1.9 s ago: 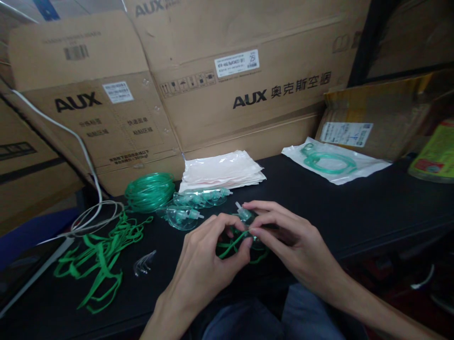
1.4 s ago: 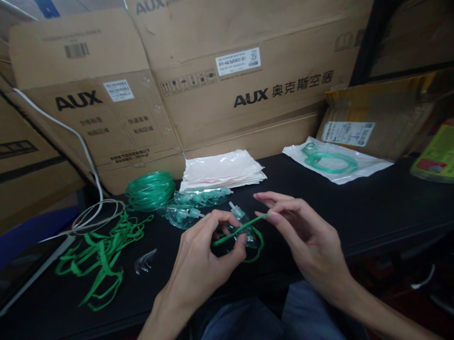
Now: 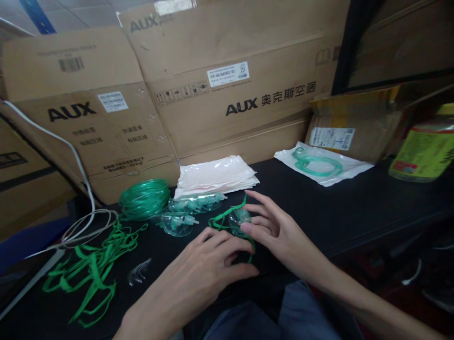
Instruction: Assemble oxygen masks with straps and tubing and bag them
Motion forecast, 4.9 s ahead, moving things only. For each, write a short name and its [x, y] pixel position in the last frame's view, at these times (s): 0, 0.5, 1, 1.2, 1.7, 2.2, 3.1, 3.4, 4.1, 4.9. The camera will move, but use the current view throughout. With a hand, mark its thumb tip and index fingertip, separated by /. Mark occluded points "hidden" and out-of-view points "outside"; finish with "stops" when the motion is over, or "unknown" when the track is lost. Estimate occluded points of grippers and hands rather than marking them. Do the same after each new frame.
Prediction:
clear green oxygen mask: [239, 221] [243, 218] [241, 222] [241, 223] [241, 227] [240, 227] [241, 227] [241, 227] [239, 234] [237, 237]
green elastic strap: [226, 217] [224, 211] [223, 213] [224, 216] [219, 223] [218, 225] [217, 227] [217, 228] [218, 251] [221, 251]
left hand: [227, 261]/[259, 271] [242, 269]/[248, 273] [221, 230]/[229, 226] [218, 230]/[223, 224] [223, 238]/[229, 238] [223, 238]/[228, 239] [223, 240]/[229, 243] [227, 244]/[234, 243] [231, 250]/[237, 234] [233, 253]/[238, 239]
right hand: [242, 225]/[244, 194] [252, 208]/[258, 197] [246, 217]/[246, 206] [243, 235]/[243, 207] [242, 232]/[239, 209] [242, 234]/[239, 212] [239, 235]/[240, 213] [238, 235]/[242, 214] [245, 230]/[245, 215] [248, 243]/[240, 248]

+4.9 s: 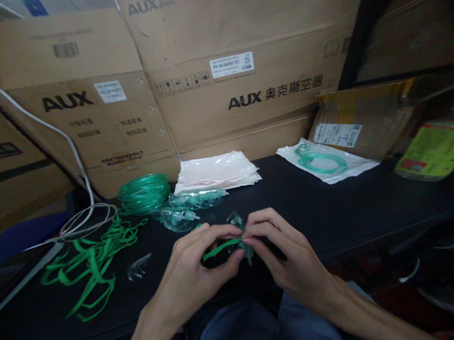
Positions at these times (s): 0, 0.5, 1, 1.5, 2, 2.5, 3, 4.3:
clear green oxygen mask: [239, 233] [237, 235] [239, 228] [245, 228] [241, 249] [238, 248] [235, 259] [245, 212]
green elastic strap: [223, 247] [232, 239] [242, 242] [233, 232] [231, 233] [226, 246] [218, 239] [228, 244]
left hand: [235, 249]/[240, 236] [230, 248]/[233, 234] [230, 249]/[235, 236] [231, 249]/[234, 239] [216, 230]/[220, 225] [220, 230]/[222, 233] [217, 227]/[214, 228] [222, 238]/[239, 223]
right hand: [251, 240]/[243, 245] [270, 228]/[266, 230] [264, 242]/[254, 218] [246, 242]/[243, 211] [247, 259]/[236, 238] [244, 267]/[231, 238] [244, 271]/[221, 253] [252, 216]/[241, 204]

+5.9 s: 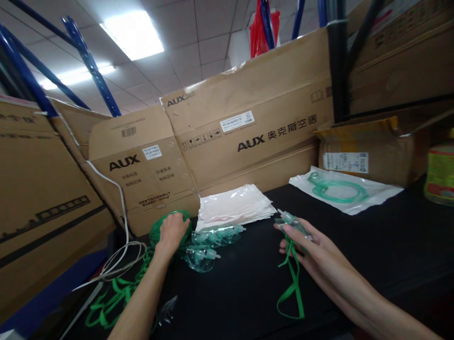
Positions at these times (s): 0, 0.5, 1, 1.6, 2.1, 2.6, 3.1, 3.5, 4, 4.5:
clear green oxygen mask: [293, 225] [291, 227] [290, 229] [290, 224] [351, 203] [311, 289] [296, 273] [284, 248] [269, 271] [270, 279]
green elastic strap: [292, 281] [292, 283] [294, 286] [302, 287] [359, 257] [310, 295] [300, 283] [329, 306] [320, 329] [319, 328]
coiled green oxygen tube: [172, 225] [171, 218] [147, 215] [129, 189] [273, 273] [273, 276] [262, 269] [269, 285] [263, 291] [262, 291]
left hand: [189, 220]/[184, 220] [173, 207]/[168, 210] [141, 196]/[149, 202] [110, 177]/[127, 166] [310, 306]/[303, 265] [236, 302]/[250, 310] [265, 306]/[272, 304] [261, 319]/[269, 324] [237, 283]/[239, 277] [237, 279]/[241, 270]
right hand: [285, 224]/[279, 222] [283, 226]/[277, 223] [283, 229]/[276, 224] [288, 225]/[281, 219] [332, 210]/[332, 201] [305, 309]/[286, 276] [282, 301]/[280, 273] [276, 243]/[275, 262] [262, 263]/[254, 270] [258, 268]/[252, 282]

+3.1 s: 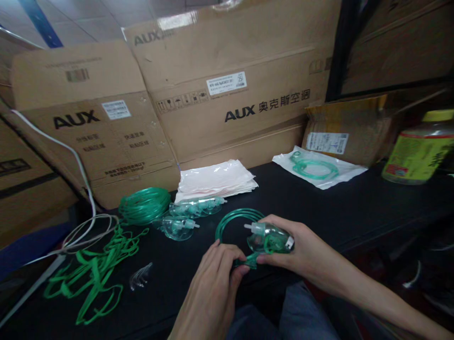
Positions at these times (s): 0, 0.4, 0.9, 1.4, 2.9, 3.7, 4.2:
clear green oxygen mask: [270, 238] [264, 215] [246, 237] [246, 244] [247, 247] stops
green elastic strap: [273, 246] [299, 264] [288, 282] [288, 282] [291, 291] [289, 294] [289, 295]
coiled green oxygen tube: [239, 236] [244, 249] [238, 254] [237, 255] stops
left hand: [238, 266]/[245, 264] [234, 277]/[241, 281] [213, 249]/[216, 244] [214, 246]/[218, 238] [215, 252]/[221, 248] [218, 256]/[223, 252] [221, 254]/[226, 255]
right hand: [255, 261]/[255, 238] [257, 211]/[253, 229] [240, 230]/[232, 237] [236, 234]/[229, 247] [233, 260]/[229, 253] [231, 255]/[234, 257] [231, 255]/[234, 259]

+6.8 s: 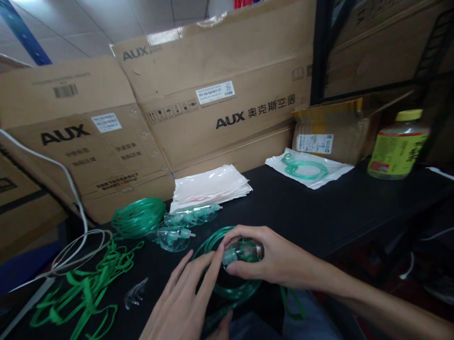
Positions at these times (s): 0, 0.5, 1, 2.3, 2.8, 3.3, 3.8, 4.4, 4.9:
clear green oxygen mask: [243, 252] [236, 243] [240, 215] [266, 190] [269, 189] [297, 198] [298, 230] [297, 233] [289, 224]
green elastic strap: [292, 303] [283, 260] [227, 205] [253, 184] [256, 183] [304, 214] [307, 243] [305, 245] [287, 236]
coiled green oxygen tube: [227, 266] [225, 259] [228, 243] [253, 224] [255, 224] [291, 254] [301, 289] [303, 294] [288, 292]
white and clear packaging bag: hidden hidden hidden [211, 183] [211, 184] [227, 203] [241, 210] [240, 210] [239, 207]
left hand: [212, 299]/[226, 251] [232, 299]/[230, 288] [247, 257]/[251, 260] [230, 193]/[226, 187] [222, 184]/[222, 185] [212, 230]/[220, 227] [251, 259]/[247, 236] [244, 251]/[251, 238] [245, 232]/[245, 233]
right hand: [228, 274]/[221, 252] [240, 261]/[220, 219] [249, 216]/[235, 215] [263, 199]/[259, 207] [267, 196]/[260, 206] [308, 212]/[293, 227] [306, 235]/[294, 256] [309, 245]/[293, 259] [297, 233]/[280, 250]

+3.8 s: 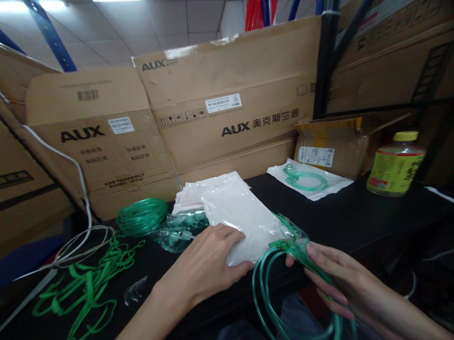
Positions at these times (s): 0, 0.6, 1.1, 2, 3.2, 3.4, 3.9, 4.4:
clear green oxygen mask: [294, 238] [293, 241] [285, 231] [278, 234] [273, 226] [275, 221] [283, 243] [274, 235]
green elastic strap: [302, 251] [300, 253] [283, 243] [272, 242] [281, 241] [273, 227] [294, 255] hidden
coiled green oxygen tube: [294, 295] [296, 299] [281, 296] [281, 299] [280, 294] [281, 290] [298, 305] [291, 294]
white and clear packaging bag: [241, 215] [240, 215] [239, 212] [245, 210] [250, 196] [255, 191] [261, 215] [265, 216]
left hand: [248, 264]/[245, 241] [242, 255]/[248, 243] [243, 237]/[244, 238] [257, 223]/[260, 218] [273, 241]/[278, 227] [281, 247]/[288, 234] [285, 243]/[289, 237] [286, 253]/[296, 245]
right hand: [301, 243]/[289, 263] [303, 252]/[288, 266] [292, 240]/[276, 255] [285, 249]/[271, 249] [281, 244]/[279, 249] [283, 239]/[284, 250] [305, 256]/[300, 271] [326, 254]/[305, 260]

